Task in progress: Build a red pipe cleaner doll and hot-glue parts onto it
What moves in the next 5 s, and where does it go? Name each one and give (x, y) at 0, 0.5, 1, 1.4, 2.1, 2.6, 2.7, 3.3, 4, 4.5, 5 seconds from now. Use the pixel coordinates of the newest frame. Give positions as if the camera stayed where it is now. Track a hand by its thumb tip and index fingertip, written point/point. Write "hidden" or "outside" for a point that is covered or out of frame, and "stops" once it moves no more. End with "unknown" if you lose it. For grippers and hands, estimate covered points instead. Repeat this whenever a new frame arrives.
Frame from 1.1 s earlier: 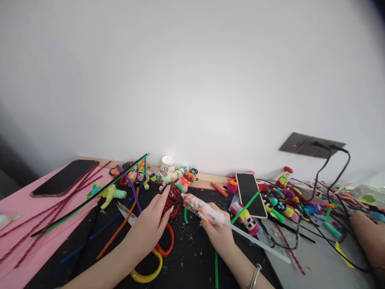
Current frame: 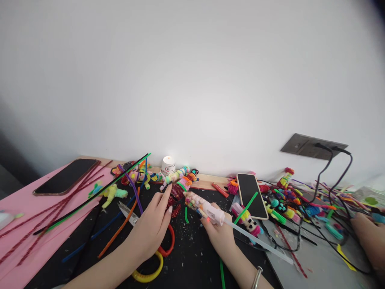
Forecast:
red pipe cleaner doll: (177, 191) (177, 191) (178, 191) (177, 190) (162, 179) (157, 179) (157, 179) (157, 180) (164, 183) (168, 186) (172, 186)
pale pink hot glue gun: (206, 208) (204, 210) (207, 208) (204, 209) (207, 196) (216, 200) stops
small red pipe cleaner coil: (176, 212) (176, 212) (176, 212) (176, 212) (176, 212) (176, 212) (176, 212) (178, 209) (194, 200) stops
left hand: (169, 206)/(173, 182) (170, 205)/(173, 182) (170, 206)/(173, 183) (170, 205)/(172, 181) (161, 193)/(154, 175) stops
right hand: (202, 215)/(205, 221) (200, 216)/(205, 222) (203, 214)/(207, 220) (201, 216)/(205, 222) (214, 206)/(210, 191) (199, 209)/(194, 199) (189, 212)/(181, 205) (186, 214)/(182, 208) (194, 207)/(198, 201) (196, 206)/(202, 200) (194, 205)/(197, 197)

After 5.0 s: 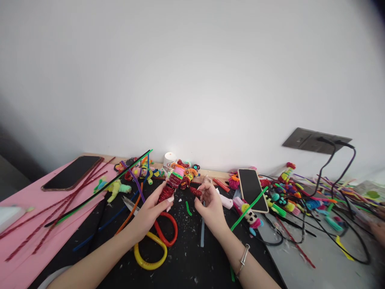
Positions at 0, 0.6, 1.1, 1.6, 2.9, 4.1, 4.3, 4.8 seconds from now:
red pipe cleaner doll: (174, 181) (173, 181) (173, 182) (173, 182) (170, 180) (182, 188) stops
small red pipe cleaner coil: (196, 192) (194, 193) (195, 190) (195, 194) (186, 196) stops
left hand: (172, 195)/(174, 181) (173, 196)/(174, 181) (173, 196)/(175, 182) (174, 196)/(176, 183) (170, 195)/(165, 175) (175, 204)/(174, 181) (175, 203)/(175, 180) (175, 202)/(178, 180)
right hand: (196, 199)/(199, 191) (194, 202)/(196, 192) (195, 195)/(201, 191) (194, 197)/(198, 192) (189, 201)/(191, 195) (191, 197)/(194, 197) (191, 197)/(194, 199) (190, 197)/(193, 201)

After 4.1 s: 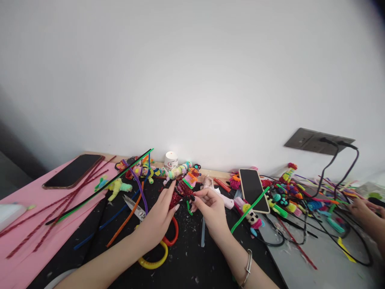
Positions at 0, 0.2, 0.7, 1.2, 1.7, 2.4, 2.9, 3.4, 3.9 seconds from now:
red pipe cleaner doll: (183, 188) (183, 188) (183, 188) (184, 188) (184, 189) (184, 189) (184, 188) (184, 188) (175, 180)
small red pipe cleaner coil: (189, 193) (189, 194) (189, 194) (189, 195) (189, 195) (188, 196) (190, 194) (188, 196) (181, 187)
left hand: (176, 204)/(175, 180) (176, 202)/(176, 179) (176, 202)/(179, 179) (175, 202)/(180, 179) (175, 201)/(181, 179) (175, 202)/(181, 180) (175, 202)/(179, 180) (176, 201)/(182, 183) (170, 191)/(171, 175)

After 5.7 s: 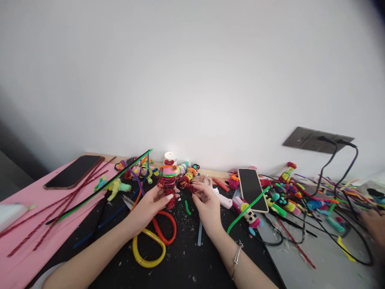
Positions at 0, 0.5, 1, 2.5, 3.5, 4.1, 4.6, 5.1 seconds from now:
red pipe cleaner doll: (169, 182) (174, 188) (176, 189) (177, 192) (177, 192) (177, 192) (179, 191) (177, 189)
small red pipe cleaner coil: (161, 183) (167, 191) (169, 192) stops
small red pipe cleaner coil: (189, 187) (187, 192) (186, 194) (186, 196) hidden (185, 197) stops
left hand: (173, 193)/(176, 185) (179, 201)/(180, 187) (179, 203)/(181, 189) (179, 205)/(183, 191) (178, 203)/(183, 191) (177, 203)/(183, 193) (178, 204)/(184, 193) (180, 201)/(184, 187)
right hand: (195, 194)/(192, 187) (189, 198)/(188, 196) (189, 200)/(187, 198) (189, 204)/(185, 201) unknown

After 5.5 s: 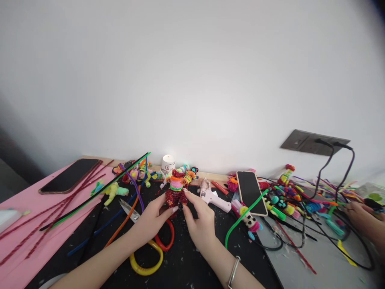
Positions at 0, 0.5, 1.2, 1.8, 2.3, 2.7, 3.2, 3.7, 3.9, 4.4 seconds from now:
small red pipe cleaner coil: (168, 195) (168, 196) (168, 196) (162, 200) (167, 204) stops
small red pipe cleaner coil: (183, 198) (183, 199) (182, 199) (177, 202) (182, 206) stops
left hand: (178, 206)/(181, 190) (178, 207)/(182, 195) (177, 207)/(181, 196) (173, 203)/(173, 188) (171, 207)/(178, 191) (171, 208)/(176, 202) (169, 207)/(173, 201) stops
right hand: (187, 205)/(183, 193) (188, 205)/(183, 194) (187, 205)/(182, 193) (181, 212)/(183, 199) (181, 208)/(179, 210) (181, 210)/(179, 217) (180, 210)/(183, 223) stops

